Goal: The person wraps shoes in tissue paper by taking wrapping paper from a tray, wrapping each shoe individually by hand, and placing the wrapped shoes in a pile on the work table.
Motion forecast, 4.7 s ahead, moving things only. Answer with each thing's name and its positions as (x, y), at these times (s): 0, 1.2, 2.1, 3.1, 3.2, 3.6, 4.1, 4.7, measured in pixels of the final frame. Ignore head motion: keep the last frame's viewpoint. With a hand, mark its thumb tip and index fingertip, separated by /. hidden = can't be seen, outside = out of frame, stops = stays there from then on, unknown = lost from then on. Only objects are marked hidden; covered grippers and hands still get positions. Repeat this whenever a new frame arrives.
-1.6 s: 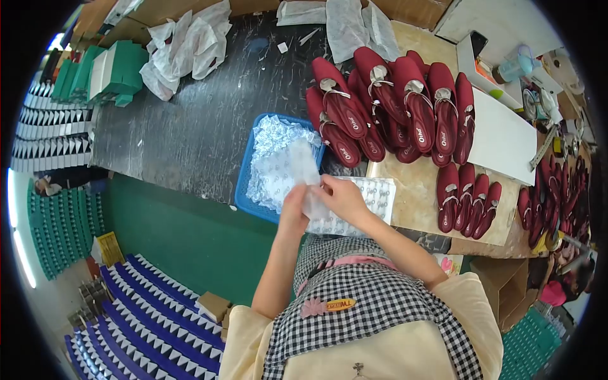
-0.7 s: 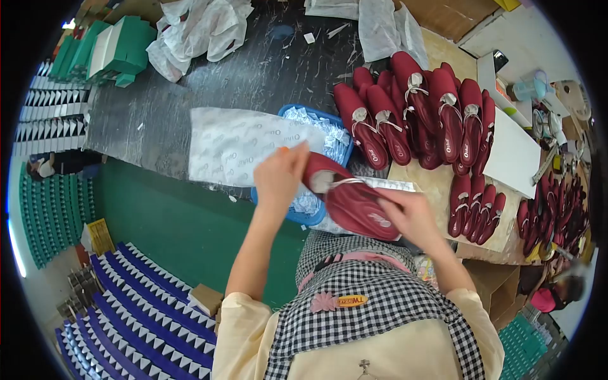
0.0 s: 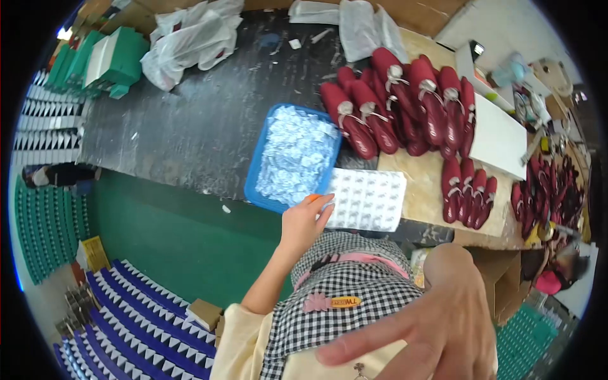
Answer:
stack of white printed tissue wrappers: (366, 199) (367, 199) (384, 210) (321, 168) (335, 169) (347, 161) (336, 164) (243, 152)
burgundy shoe: (452, 104) (452, 104) (452, 104) (452, 104) (452, 104) (454, 110) (402, 199) hidden
left hand: (331, 209)/(330, 201) (404, 202)/(399, 194) (378, 217)/(380, 204) (310, 168)/(306, 176) (321, 170)/(314, 174) (355, 168)/(347, 171) (346, 170)/(342, 167) (245, 157)/(242, 175)
right hand: (352, 278)/(242, 256) (501, 235)/(491, 227) (403, 196)/(402, 188) (368, 186)/(367, 182) (387, 189)/(385, 187) (467, 125)/(470, 122) (435, 210)/(424, 195) (270, 164)/(270, 162)

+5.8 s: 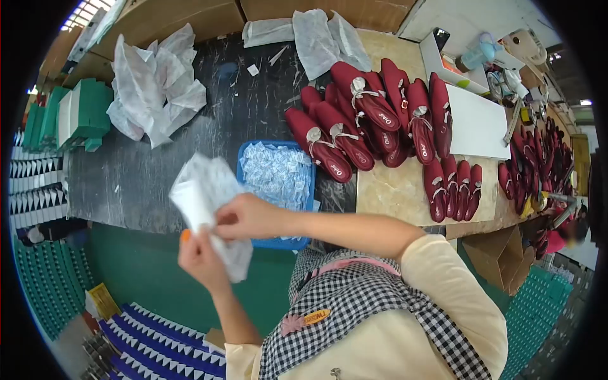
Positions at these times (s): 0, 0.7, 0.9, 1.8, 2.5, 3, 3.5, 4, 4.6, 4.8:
stack of white printed tissue wrappers: (211, 209) (255, 195) (276, 207) (255, 204) (233, 205) (257, 200) (177, 217) (260, 202) (229, 214) (200, 206)
burgundy shoe: (366, 95) (359, 202) (329, 224) hidden hidden hidden hidden hidden hidden hidden
burgundy shoe: (318, 144) (318, 144) (318, 144) (334, 160) hidden hidden hidden hidden hidden hidden
burgundy shoe: (344, 135) (344, 135) (344, 135) (344, 135) (344, 135) (361, 164) (133, 128) hidden hidden hidden
burgundy shoe: hidden hidden hidden hidden (314, 136) (314, 136) (314, 136) (327, 138) (212, 164) hidden
left hand: (206, 228)/(209, 245) (274, 197)/(266, 195) (303, 242)/(299, 238) (263, 202)/(257, 205) (225, 220)/(225, 234) (266, 200)/(259, 197) (177, 240)/(182, 261) (260, 213)/(255, 218) (247, 238)/(246, 254) (199, 233)/(202, 251)
right hand: (222, 224)/(216, 217) (403, 186)/(395, 177) (317, 214)/(305, 206) (370, 173)/(364, 162) (278, 202)/(273, 200) (404, 169)/(396, 159) (187, 203)/(181, 193) (342, 155)/(347, 154) (236, 195)/(226, 184) (225, 227)/(222, 227)

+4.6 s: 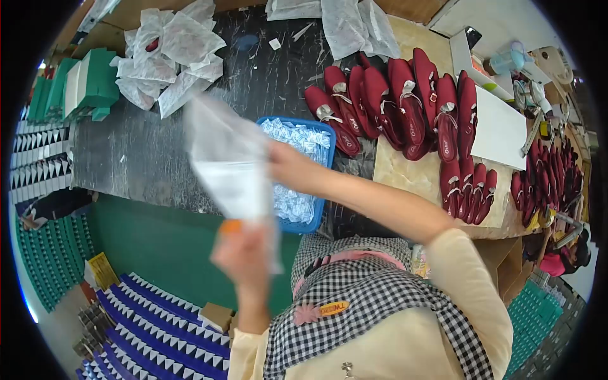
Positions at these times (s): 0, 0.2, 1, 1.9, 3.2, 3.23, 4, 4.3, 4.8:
stack of white printed tissue wrappers: (242, 195) (210, 183) (279, 181) (274, 182) (298, 168) (296, 168) (242, 180) (287, 173) (303, 172)
burgundy shoe: (331, 121) (331, 121) (346, 200) hidden hidden hidden hidden hidden hidden
left hand: (260, 223)/(257, 240) (206, 213)/(209, 232) (315, 205)/(308, 208) (279, 181)/(271, 192) (299, 176)/(290, 185) (299, 175)/(290, 182) (239, 195)/(237, 215) (284, 183)/(275, 196) (340, 211)/(332, 219)
right hand: (252, 174)/(240, 160) (236, 209)/(233, 208) (368, 198)/(358, 197) (406, 133)/(408, 123) (449, 151)/(452, 137) (450, 158)/(451, 143) (279, 193)/(276, 188) (423, 118)/(431, 99) (336, 202)/(325, 188)

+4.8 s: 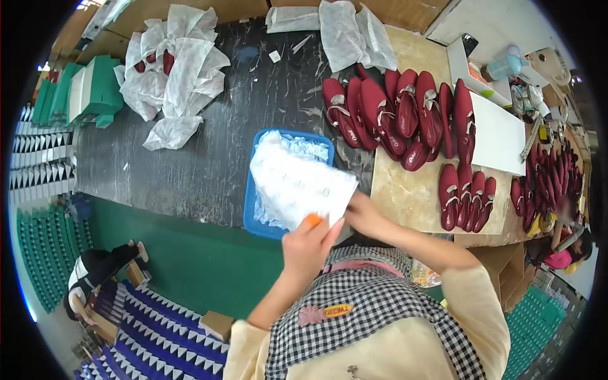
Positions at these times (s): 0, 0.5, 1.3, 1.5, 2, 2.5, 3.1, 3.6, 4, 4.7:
stack of white printed tissue wrappers: (299, 185) (262, 190) (240, 189) (167, 214) (254, 200) (261, 209) (190, 210) (277, 183) (277, 190) (242, 187)
white printed tissue wrapper: hidden hidden (233, 126) (223, 99) (242, 133) stops
burgundy shoe: (407, 103) (407, 103) (229, 139) (160, 109) (303, 170) (310, 176) (159, 123) (162, 118) (162, 118) hidden
burgundy shoe: (382, 116) (382, 116) (382, 116) (382, 116) (382, 116) (382, 116) (382, 116) (382, 114) (388, 172) hidden
left hand: (334, 223)/(327, 231) (242, 196)/(239, 210) (267, 236)/(260, 244) (152, 235)/(161, 256) (276, 209)/(270, 224) (262, 210)/(258, 221) (183, 230)/(190, 246) (278, 191)/(271, 200) (293, 185)/(287, 189) (237, 208)/(236, 219)
right hand: (332, 213)/(321, 200) (371, 133)/(371, 123) (229, 153)/(222, 155) (166, 120)/(166, 128) (320, 198)/(318, 194) (333, 193)/(330, 181) (195, 189)/(187, 172) (401, 136)/(406, 136) (421, 175)/(420, 166) (292, 201)/(288, 201)

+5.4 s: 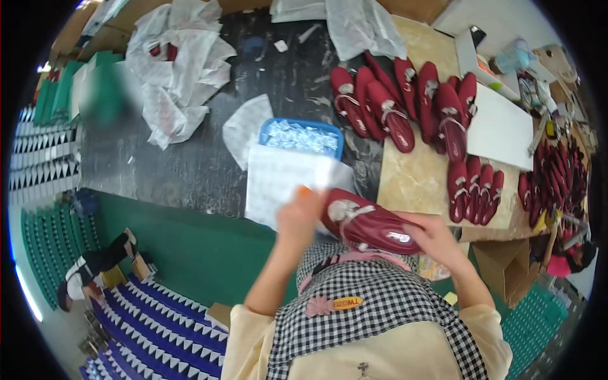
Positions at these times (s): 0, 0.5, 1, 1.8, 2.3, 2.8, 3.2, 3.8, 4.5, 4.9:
stack of white printed tissue wrappers: (290, 185) (262, 181) (291, 174) (264, 180) (279, 166) (241, 189) (152, 179) (277, 178) (181, 169) (263, 180)
burgundy shoe: (451, 122) (451, 122) (429, 158) hidden hidden hidden hidden hidden hidden hidden
burgundy shoe: (428, 100) (428, 100) (428, 100) (430, 95) (383, 180) (315, 207) hidden hidden hidden hidden
burgundy shoe: (390, 116) (390, 116) (390, 116) (390, 116) (390, 116) (390, 116) (390, 116) (390, 118) (272, 190) (227, 155)
left hand: (320, 199)/(315, 198) (242, 191)/(239, 206) (287, 174)/(282, 177) (247, 186)/(244, 202) (297, 160)/(291, 165) (283, 214)/(281, 213) (164, 206)/(171, 223) (285, 171)/(280, 176) (230, 197)/(228, 205) (321, 229)/(316, 230)
right hand: (411, 225)/(398, 214) (352, 163)/(351, 157) (464, 175)/(458, 164) (438, 114)/(439, 106) (430, 203)/(426, 188) (337, 220)/(332, 202) (188, 195)/(183, 185) (418, 143)/(418, 138) (282, 190)/(263, 173) (327, 194)/(316, 177)

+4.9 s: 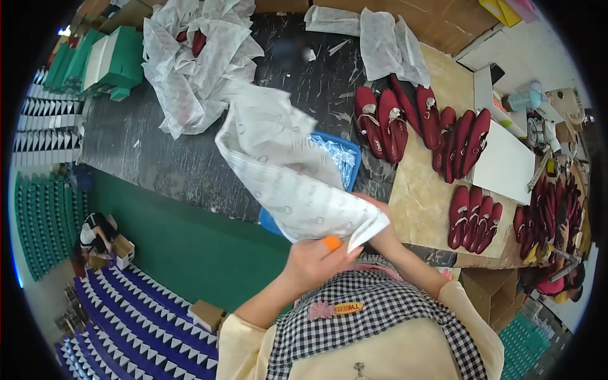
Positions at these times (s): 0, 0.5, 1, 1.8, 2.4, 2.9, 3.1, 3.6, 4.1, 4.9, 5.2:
stack of white printed tissue wrappers: (299, 190) (236, 211) (254, 175) (271, 176) (264, 169) (274, 170) (291, 169) (270, 165) (293, 165) (211, 162) (289, 163)
burgundy shoe: (250, 156) (212, 119) (198, 70) stops
burgundy shoe: (392, 123) (392, 123) (392, 123) (342, 209) hidden hidden hidden hidden hidden hidden hidden
burgundy shoe: (370, 122) (370, 122) (370, 122) (370, 122) (370, 122) (366, 184) (336, 209) hidden hidden hidden hidden
burgundy shoe: (428, 117) (428, 117) (428, 117) (428, 117) (428, 117) (428, 117) (428, 117) (428, 117) (362, 185) hidden hidden
left hand: (350, 244)/(346, 245) (221, 223)/(225, 237) (258, 184)/(254, 201) (301, 186)/(294, 193) (267, 178)/(264, 190) (287, 159)/(283, 164) (316, 202)/(311, 201) (260, 166)/(258, 180) (300, 160)/(293, 166) (190, 170)/(192, 189) (279, 167)/(270, 181)
right hand: (354, 211)/(346, 193) (223, 129)/(230, 86) (360, 158)/(360, 154) (368, 232)/(357, 224) (347, 153)/(342, 151) (409, 182)/(400, 172) (329, 184)/(317, 180) (388, 129)/(392, 117) (398, 216)/(387, 201) (202, 172)/(197, 161) (414, 122)/(419, 105)

